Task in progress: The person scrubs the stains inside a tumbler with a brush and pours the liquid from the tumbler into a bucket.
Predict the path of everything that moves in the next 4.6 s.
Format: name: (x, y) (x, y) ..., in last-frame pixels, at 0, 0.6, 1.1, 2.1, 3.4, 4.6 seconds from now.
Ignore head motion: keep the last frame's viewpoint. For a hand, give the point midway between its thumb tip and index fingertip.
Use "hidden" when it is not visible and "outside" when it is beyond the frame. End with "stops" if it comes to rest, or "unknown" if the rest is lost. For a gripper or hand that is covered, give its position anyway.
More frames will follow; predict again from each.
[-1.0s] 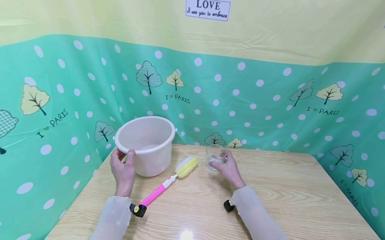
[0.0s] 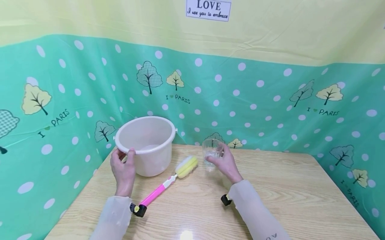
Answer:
clear glass tumbler: (211, 153) (208, 152) (205, 151) (199, 146) (192, 141) (187, 137)
right hand: (210, 150) (206, 149) (203, 149) (197, 145) (189, 139) (184, 136)

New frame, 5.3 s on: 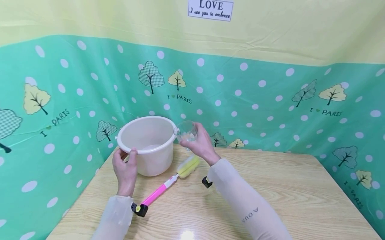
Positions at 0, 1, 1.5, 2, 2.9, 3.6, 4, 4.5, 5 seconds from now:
clear glass tumbler: (188, 134) (186, 130) (185, 127) (184, 127) (183, 126) stops
right hand: (184, 133) (182, 128) (180, 126) (179, 126) stops

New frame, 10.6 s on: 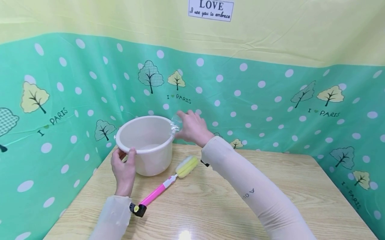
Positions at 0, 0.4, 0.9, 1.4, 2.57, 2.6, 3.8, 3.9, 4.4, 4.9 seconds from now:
clear glass tumbler: (177, 125) (176, 125) (176, 125) (175, 125) (173, 125) (173, 125) (170, 127) (169, 126) (168, 127) (172, 125)
right hand: (173, 124) (172, 124) (173, 124) (172, 124) (171, 124) (171, 124) (167, 125) (166, 125) (165, 126) (168, 125)

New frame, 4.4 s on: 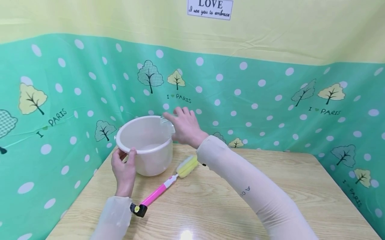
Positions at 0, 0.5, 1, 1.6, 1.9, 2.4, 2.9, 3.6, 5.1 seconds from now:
clear glass tumbler: (168, 127) (172, 125) (176, 123) (179, 124) (181, 125) (184, 129) (186, 133) (189, 136) (201, 145)
right hand: (165, 126) (168, 124) (172, 122) (175, 123) (177, 126) (181, 131) (183, 134) (186, 137) (199, 145)

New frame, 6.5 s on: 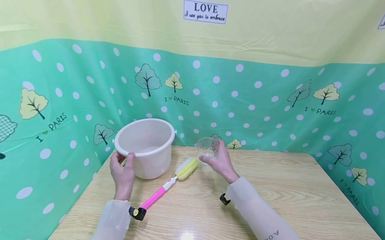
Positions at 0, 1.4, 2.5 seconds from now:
clear glass tumbler: (208, 151) (211, 158) (211, 160)
right hand: (206, 149) (210, 157) (211, 158)

